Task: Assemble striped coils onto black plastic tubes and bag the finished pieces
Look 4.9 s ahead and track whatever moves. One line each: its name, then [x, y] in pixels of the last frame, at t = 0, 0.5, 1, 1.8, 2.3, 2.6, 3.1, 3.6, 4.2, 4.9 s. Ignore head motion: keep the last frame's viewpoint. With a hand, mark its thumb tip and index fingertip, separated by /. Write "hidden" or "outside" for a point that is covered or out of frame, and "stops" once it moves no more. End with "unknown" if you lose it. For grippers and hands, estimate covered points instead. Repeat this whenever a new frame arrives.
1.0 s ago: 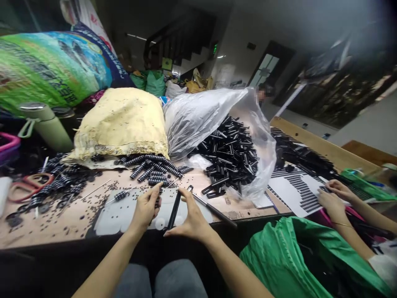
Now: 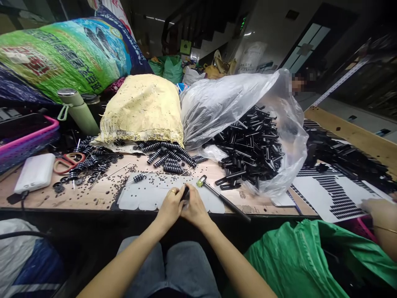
small hammer with yellow-green head: [223, 199] [201, 196] [177, 210] [215, 195] [220, 195] [224, 197] stops
black plastic tube: [184, 195] [180, 191] [172, 196] hidden hidden hidden hidden hidden hidden hidden
black plastic tube: hidden hidden hidden hidden hidden [221, 180] [192, 186] [200, 198] [201, 198] [179, 201]
black and white striped coils: [181, 199] [174, 193] hidden hidden hidden hidden hidden hidden hidden hidden
black and white striped coils: hidden hidden hidden hidden hidden hidden hidden [196, 166] [170, 183] [174, 203]
left hand: [180, 199]/[185, 187] [173, 195]/[182, 189] [187, 202]/[190, 190] [143, 149]/[135, 149] [181, 148]/[177, 143] [173, 159]/[171, 149] [191, 187]/[191, 187] [198, 163]/[201, 157] [170, 165]/[175, 166] [181, 180]/[185, 188]
right hand: [183, 207]/[190, 184] [207, 201]/[206, 206] [183, 209]/[184, 213] [216, 194]/[220, 195] [217, 193]/[220, 195] [221, 175]/[224, 171] [199, 182]/[196, 173] [195, 214]/[206, 182] [195, 218]/[205, 180] [172, 228]/[182, 180]

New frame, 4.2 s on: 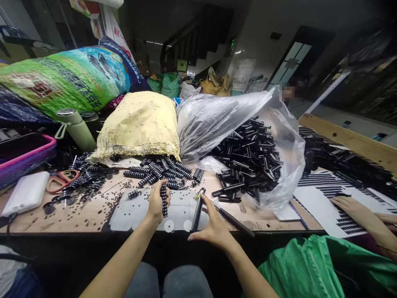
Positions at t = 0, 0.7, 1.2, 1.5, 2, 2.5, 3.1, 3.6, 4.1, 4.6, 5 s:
small hammer with yellow-green head: [223, 213] [223, 213] [223, 213] [216, 210] [195, 222] [171, 220] [208, 215] [215, 216] stops
black plastic tube: [197, 214] [173, 219] [178, 210] [178, 208] [177, 208] [173, 204] hidden hidden hidden hidden hidden
black plastic tube: hidden hidden hidden hidden hidden hidden hidden [219, 176] [180, 192] [179, 208] [172, 214]
black and white striped coils: [164, 199] [167, 221] [174, 214] [173, 210] [172, 210] hidden hidden hidden hidden hidden hidden
black and white striped coils: hidden hidden hidden hidden hidden hidden hidden [146, 183] [171, 189] [167, 212] [168, 215]
left hand: [163, 180]/[169, 181] [175, 196]/[179, 204] [179, 210]/[181, 198] [171, 213]/[180, 206] [174, 215]/[181, 203] [166, 207]/[173, 198] [122, 180]/[127, 175] [155, 185]/[154, 183] [184, 190]/[181, 193] [170, 192]/[177, 190] [172, 192]/[177, 199]
right hand: [190, 238]/[201, 194] [165, 251]/[176, 196] [170, 225]/[180, 196] [213, 211]/[216, 208] [201, 221]/[203, 230] [187, 218]/[189, 227] [218, 205]/[221, 203] [217, 173]/[217, 175] [180, 200]/[187, 179] [177, 226]/[183, 187] [170, 236]/[175, 193]

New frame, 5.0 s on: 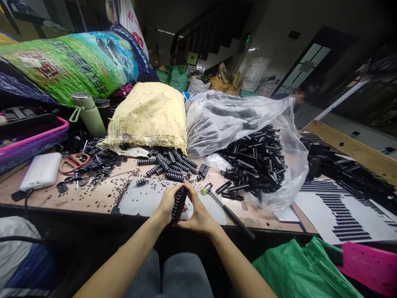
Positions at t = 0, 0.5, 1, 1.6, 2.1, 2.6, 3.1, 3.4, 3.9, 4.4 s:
small hammer with yellow-green head: [227, 211] [227, 211] [227, 211] [224, 209] [208, 210] [181, 212] [208, 210] [211, 207] [228, 210] [228, 210]
black plastic tube: [181, 204] [181, 206] [186, 200] [185, 199] [185, 199] [173, 192] hidden hidden hidden hidden
black plastic tube: hidden hidden hidden hidden hidden hidden hidden hidden [229, 186] [191, 190]
black and white striped coils: hidden hidden hidden hidden hidden hidden hidden hidden [164, 185] [182, 185]
left hand: [181, 184]/[185, 191] [185, 185]/[187, 193] [183, 205]/[190, 194] [178, 201]/[188, 195] [185, 206]/[189, 194] [190, 205]/[192, 195] outside [136, 163]/[141, 158] [167, 185]/[166, 181] [193, 186]/[187, 191]
right hand: [178, 224]/[185, 184] [177, 226]/[187, 186] [200, 210]/[209, 193] [223, 207]/[223, 212] [209, 214]/[209, 221] [195, 213]/[195, 219] [212, 207]/[216, 208] [214, 205]/[217, 200] [216, 188]/[217, 188] [202, 197]/[203, 187]

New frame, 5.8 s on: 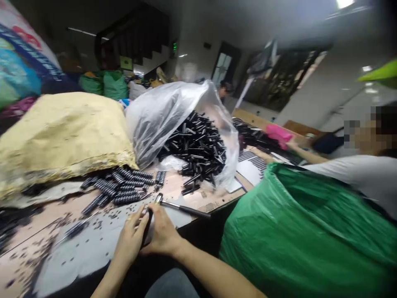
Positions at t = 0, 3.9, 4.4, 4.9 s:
black plastic tube: hidden hidden [191, 182] [172, 181]
right hand: [140, 248]/[147, 206] [278, 192]/[273, 197] [195, 183]/[196, 177] [174, 189]/[172, 188]

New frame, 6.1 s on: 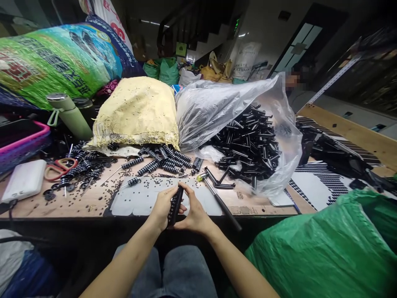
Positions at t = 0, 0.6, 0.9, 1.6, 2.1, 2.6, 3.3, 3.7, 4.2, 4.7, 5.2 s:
small hammer with yellow-green head: [219, 201] [219, 201] [212, 199] [173, 218] [199, 199] [218, 204] stops
black plastic tube: [177, 205] [182, 194] [181, 195] [167, 199] hidden hidden hidden hidden hidden hidden hidden
black plastic tube: [211, 175] [211, 175] [211, 175] [211, 175] [211, 175] [211, 176] [181, 193] [186, 201] [192, 203] [176, 204] [182, 194]
black and white striped coils: [172, 208] [177, 196] [176, 196] hidden hidden hidden hidden hidden hidden hidden hidden
black and white striped coils: hidden hidden hidden hidden hidden hidden [174, 182] [172, 189] [166, 190] [171, 204] [178, 199]
left hand: [179, 187]/[182, 191] [177, 199]/[185, 191] [171, 199]/[182, 191] [188, 203]/[190, 192] outside [136, 163]/[138, 154] [186, 183]/[178, 187] [172, 192]/[172, 185] [167, 179]/[171, 176] [176, 183]/[181, 184] [181, 191]/[184, 185]
right hand: [173, 227]/[182, 184] [198, 202]/[205, 190] [214, 203]/[212, 206] [187, 215]/[187, 225] [206, 199]/[211, 201] [215, 181]/[215, 180] [178, 210]/[180, 175] [181, 219]/[189, 185] [185, 221]/[195, 186] [171, 230]/[179, 182] [174, 213]/[180, 183]

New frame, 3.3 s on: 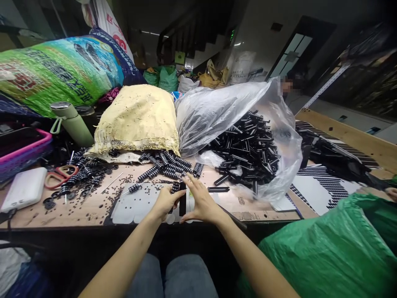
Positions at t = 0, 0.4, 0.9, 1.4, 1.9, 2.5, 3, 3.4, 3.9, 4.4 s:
small hammer with yellow-green head: [226, 213] [226, 213] [226, 213] [226, 213] [226, 213] [211, 207] [185, 225] [212, 206] [215, 204] [215, 204]
black plastic tube: [182, 199] [187, 208] [194, 210] [177, 211] [183, 201] [182, 200] [172, 208] hidden hidden hidden
black plastic tube: [218, 190] [218, 190] [218, 190] [218, 190] [218, 190] [218, 190] [218, 190] [218, 190] [215, 191] [193, 192]
black and white striped coils: [175, 189] [173, 196] [167, 197] [173, 211] [180, 206] [177, 201] hidden hidden hidden hidden
black and white striped coils: hidden hidden hidden hidden hidden hidden hidden hidden [149, 174] [183, 185]
left hand: [187, 189]/[179, 194] [173, 199]/[173, 191] [169, 186]/[172, 183] [177, 189]/[182, 191] [182, 198]/[185, 192] [174, 205]/[184, 197] [189, 211]/[191, 197] [38, 215]/[36, 204] [147, 174]/[152, 168] [191, 190]/[188, 189]
right hand: [179, 218]/[181, 181] [182, 227]/[190, 192] [187, 229]/[196, 192] [173, 238]/[180, 189] [175, 221]/[181, 189] [213, 211]/[211, 217] [189, 224]/[190, 232] [213, 207]/[216, 212] [222, 196]/[218, 191] [194, 199]/[193, 194]

